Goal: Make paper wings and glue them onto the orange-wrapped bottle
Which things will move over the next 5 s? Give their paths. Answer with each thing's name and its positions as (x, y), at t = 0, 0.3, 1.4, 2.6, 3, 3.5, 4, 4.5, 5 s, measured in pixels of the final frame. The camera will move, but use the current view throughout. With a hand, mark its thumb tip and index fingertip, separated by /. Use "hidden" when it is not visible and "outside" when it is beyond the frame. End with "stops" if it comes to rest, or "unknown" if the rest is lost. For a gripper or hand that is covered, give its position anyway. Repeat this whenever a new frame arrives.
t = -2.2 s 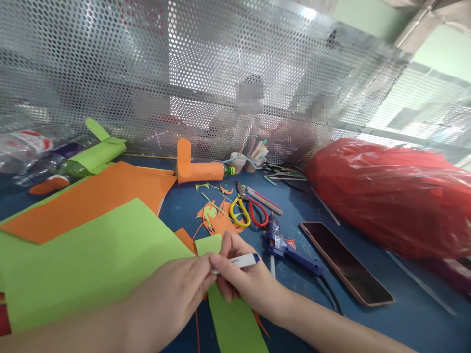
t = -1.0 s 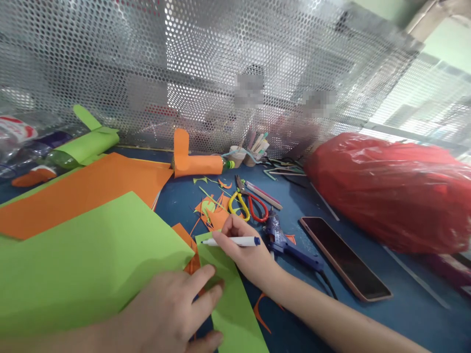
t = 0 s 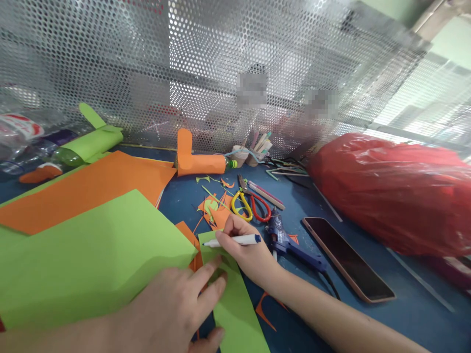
white marker with blue end: (233, 241) (233, 242) (235, 239) (250, 235) (261, 222) (258, 226) (267, 256) (280, 247) (270, 222)
green paper strip: (235, 300) (235, 299) (235, 299) (235, 298) (235, 299) (241, 303) (249, 305) (244, 284) (233, 244)
left hand: (218, 320)/(227, 280) (219, 321)/(227, 283) (214, 324)/(225, 282) (216, 323)/(226, 281) (214, 322)/(227, 282) (224, 322)/(229, 283) (225, 327)/(233, 275) (210, 244)/(214, 252) (204, 228)/(203, 240)
right hand: (216, 231)/(229, 239) (215, 232)/(229, 240) (219, 230)/(232, 237) (236, 233)/(245, 237) (249, 200)/(249, 215) (237, 211)/(238, 217) (249, 268)/(245, 261) (252, 253)/(251, 247) (254, 233)/(256, 220)

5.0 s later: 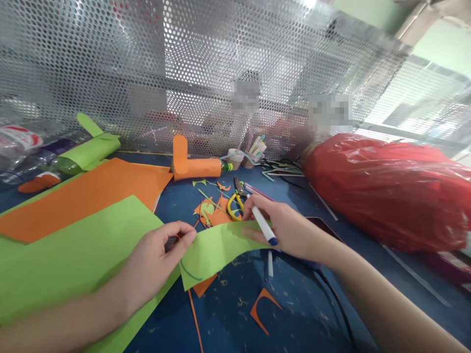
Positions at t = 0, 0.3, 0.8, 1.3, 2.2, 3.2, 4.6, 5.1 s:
white marker with blue end: (262, 223) (279, 197) (237, 238) (239, 234) (231, 245) (232, 242) (236, 239) (231, 245)
green paper strip: (223, 245) (231, 248) (236, 301) stops
left hand: (197, 231)/(198, 242) (205, 257)/(207, 273) (206, 280)/(215, 274) (218, 309)/(224, 289) (211, 301)/(220, 293) (212, 297)/(221, 290) (213, 297)/(222, 292) (212, 299)/(220, 294)
right hand: (247, 234)/(249, 221) (260, 200)/(264, 193) (217, 235)/(225, 232) (223, 227)/(231, 229) (215, 239)/(226, 242) (218, 236)/(229, 240) (221, 232)/(228, 232) (216, 241)/(225, 243)

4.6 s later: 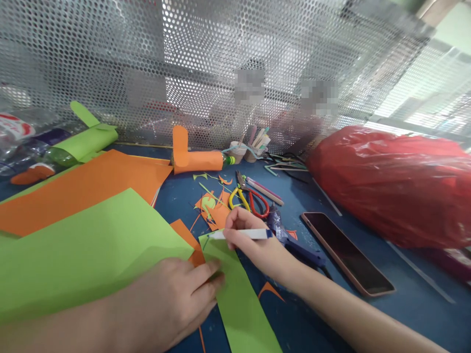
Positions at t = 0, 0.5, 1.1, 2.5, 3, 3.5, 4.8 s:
white marker with blue end: (240, 234) (235, 241) (241, 232) (252, 223) (257, 209) (242, 243) (234, 237)
clear marker cap: hidden hidden hidden hidden (186, 241) (195, 252) (200, 246)
left hand: (216, 294)/(225, 288) (214, 296)/(222, 290) (214, 296)/(223, 290) (210, 297)/(226, 282) (187, 248)/(206, 231) (198, 254)/(213, 239) (208, 238)/(206, 233)
right hand: (224, 227)/(232, 227) (219, 236)/(228, 239) (228, 225)/(237, 231) (239, 220)/(249, 224) (255, 199)/(251, 207) (232, 233)/(241, 239) (233, 220)/(239, 231)

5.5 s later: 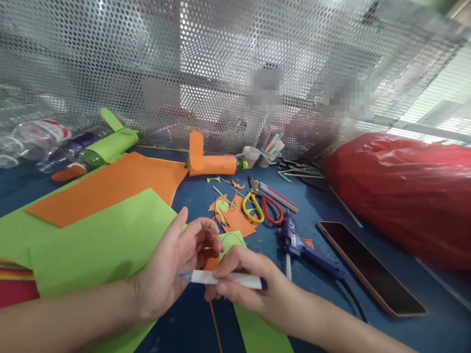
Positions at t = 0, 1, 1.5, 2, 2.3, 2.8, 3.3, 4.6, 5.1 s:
white marker with blue end: (224, 279) (239, 217) stops
green paper strip: (254, 319) (254, 319) (276, 303) (294, 304) (261, 234) hidden hidden hidden hidden
scissors with yellow and red handles: (259, 203) (259, 203) (262, 206) (278, 203) (297, 210) (290, 221) (282, 235) stops
clear marker cap: (183, 277) (230, 200) (230, 200) hidden hidden hidden hidden hidden hidden
left hand: (190, 207)/(215, 232) (227, 265)/(219, 230) (227, 264)/(230, 246) (240, 223)/(237, 220) (237, 176)/(232, 175) (249, 181)/(242, 181) (250, 179)/(243, 185) (244, 180)/(239, 192) (243, 179)/(239, 186)
right hand: (216, 288)/(221, 284) (283, 217)/(280, 220) (279, 209)/(279, 201) (263, 200)/(262, 195) (295, 205)/(255, 214) unknown

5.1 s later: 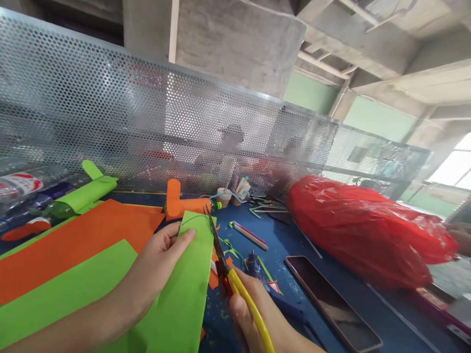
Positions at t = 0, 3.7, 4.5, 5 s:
green paper strip: (185, 284) (114, 270) (117, 248) (134, 222)
left hand: (203, 228)/(202, 233) (191, 243)/(195, 259) (195, 232)/(194, 256) (192, 226)/(188, 255)
right hand: (230, 296)/(220, 298) (235, 318)/(211, 301) (238, 304)/(225, 301) (236, 298)/(228, 297)

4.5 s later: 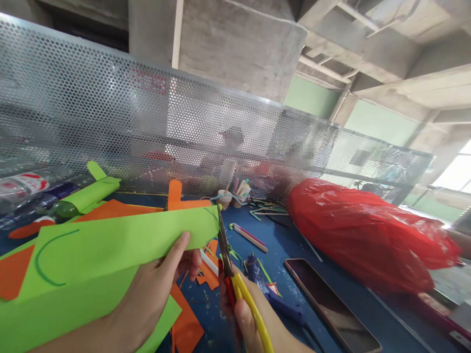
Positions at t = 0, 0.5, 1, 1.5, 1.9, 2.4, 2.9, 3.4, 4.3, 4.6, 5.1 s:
green paper strip: (121, 245) (137, 221) (142, 209) (152, 206) (144, 199) (135, 194) (147, 200) (141, 207) (151, 202) (162, 202) (166, 208)
scissors with yellow and red handles: (233, 277) (232, 275) (232, 273) (232, 275) (231, 275) (231, 275) (234, 276) (235, 273) (234, 272) (233, 273) (233, 267)
left hand: (195, 232)/(195, 256) (193, 226)/(189, 254) (187, 221)/(183, 242) (188, 219)/(189, 222) (190, 217)/(190, 220) (187, 216)/(189, 217) (198, 228)/(198, 236) (202, 229)/(199, 243) (202, 230)/(201, 233) (195, 226)/(198, 226) (198, 225)/(203, 235)
right hand: (236, 301)/(223, 300) (234, 296)/(227, 296) (234, 298)/(229, 297) (233, 296)/(227, 294) (231, 295)/(228, 297) (233, 296)/(217, 293) (236, 291)/(218, 298) (240, 289)/(221, 304) (239, 289)/(230, 298) (236, 292)/(226, 296) (225, 278)/(228, 289)

